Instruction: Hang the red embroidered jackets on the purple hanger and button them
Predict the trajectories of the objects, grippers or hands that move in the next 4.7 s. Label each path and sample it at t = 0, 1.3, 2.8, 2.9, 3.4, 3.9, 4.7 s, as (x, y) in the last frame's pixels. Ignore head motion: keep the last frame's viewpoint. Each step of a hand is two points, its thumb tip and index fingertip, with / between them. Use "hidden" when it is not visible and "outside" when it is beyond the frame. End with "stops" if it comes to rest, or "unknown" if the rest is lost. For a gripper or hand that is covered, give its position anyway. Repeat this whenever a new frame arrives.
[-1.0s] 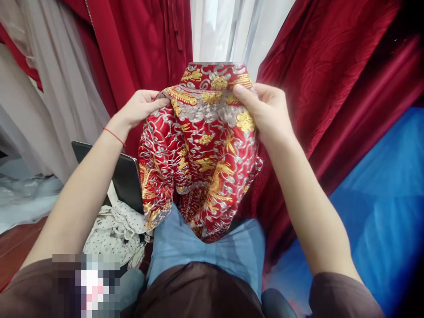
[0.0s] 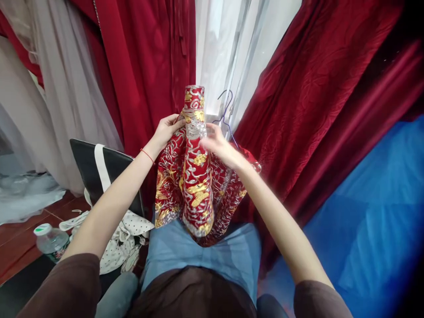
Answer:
red embroidered jacket: (191, 168) (88, 169) (106, 173) stops
red embroidered skirt: (227, 194) (227, 194) (213, 190) (213, 191) (220, 192) (214, 193) (213, 192)
left hand: (190, 121)/(187, 122) (68, 149)/(67, 151) (205, 136)/(203, 135) (202, 137)/(201, 136) (202, 142)/(201, 139) (202, 144)/(201, 141) (202, 148)/(202, 143)

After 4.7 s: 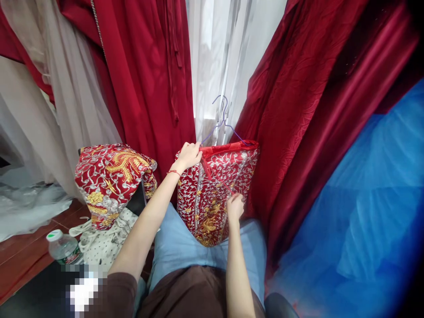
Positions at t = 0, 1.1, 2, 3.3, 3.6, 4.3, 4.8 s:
right hand: (235, 197)/(234, 196) (194, 179)/(198, 179) (202, 161)/(206, 170) (215, 164)/(214, 166) (199, 157)/(200, 159) (195, 161)/(196, 167) (193, 193)/(197, 201)

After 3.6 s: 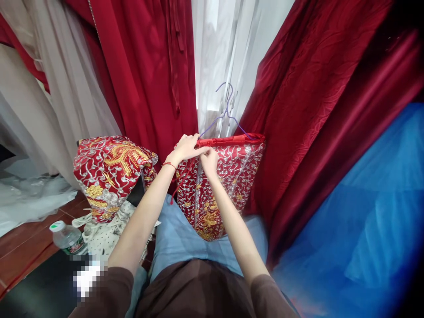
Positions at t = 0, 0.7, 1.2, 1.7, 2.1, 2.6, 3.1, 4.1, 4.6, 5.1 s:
red embroidered skirt: (217, 185) (216, 186) (218, 186) (214, 186) (214, 185) (215, 188) (210, 204) (216, 206) (218, 206) (221, 204)
left hand: (204, 147)/(200, 140) (202, 141)/(199, 140) (202, 140)/(200, 141) (190, 141)/(196, 137) (180, 138)/(186, 134) (179, 146)/(181, 142) (181, 150)/(185, 154) (202, 189)/(199, 188) (206, 191)/(208, 187) (209, 191)/(206, 189)
right hand: (201, 151)/(202, 153) (197, 155)/(197, 161) (195, 188)/(198, 196) (229, 148)/(232, 141) (248, 155)/(250, 151) (258, 156)/(256, 157) (242, 204)/(238, 200) (233, 188)/(237, 190) (239, 185)/(243, 186) (248, 179)/(254, 181)

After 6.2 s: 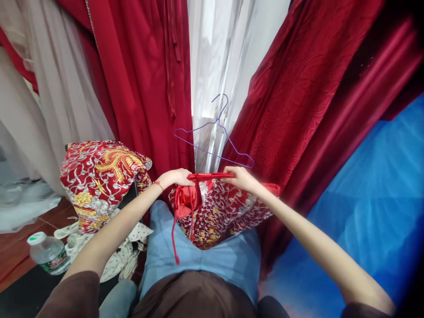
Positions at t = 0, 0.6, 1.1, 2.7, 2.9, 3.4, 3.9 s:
red embroidered skirt: (217, 208) (213, 192) (200, 191) (105, 174) (104, 175) (98, 178) (96, 177)
right hand: (221, 178)/(224, 180) (224, 142)/(222, 145) (213, 115)/(212, 120) (103, 188)/(91, 179) (105, 189)/(91, 180) (125, 176)/(116, 159) (124, 166)/(115, 158)

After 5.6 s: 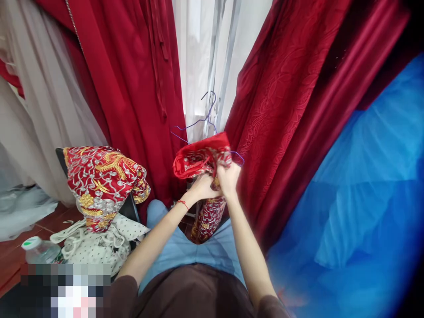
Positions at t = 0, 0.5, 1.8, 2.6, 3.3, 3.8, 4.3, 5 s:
red embroidered skirt: (208, 181) (210, 179) (196, 196) (187, 191) (197, 194) stops
purple wire hanger: (207, 128) (207, 128) (207, 128) (207, 128) (207, 128) (208, 136) stops
left hand: (219, 182)/(215, 176) (176, 147)/(176, 153) (156, 152)/(164, 149) unknown
right hand: (219, 163)/(216, 167) (246, 151)/(248, 153) (236, 168)/(237, 166) (229, 180)/(226, 182) (238, 165)/(240, 161) (258, 151)/(237, 160) (245, 153)/(235, 164) (230, 160)/(230, 164)

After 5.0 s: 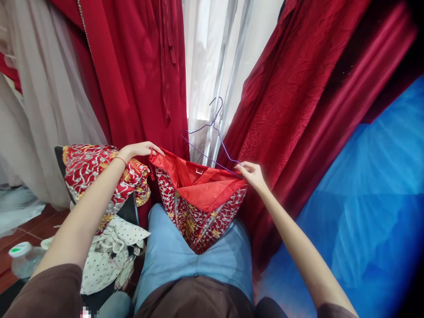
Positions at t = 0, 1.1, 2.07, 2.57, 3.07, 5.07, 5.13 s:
red embroidered skirt: (199, 201) (199, 199) (203, 198) (204, 198) (205, 196) stops
left hand: (154, 155)/(162, 156) (155, 155)/(163, 157) (160, 146)/(165, 145) (165, 146)/(166, 145) (167, 141)/(166, 140) (183, 141)/(177, 145) (182, 141)/(176, 145)
right hand: (236, 165)/(235, 169) (243, 159)/(240, 169) (246, 160)/(249, 173) (247, 159)/(250, 171) (248, 160)/(252, 171) (257, 152)/(262, 163) (256, 152)/(262, 163)

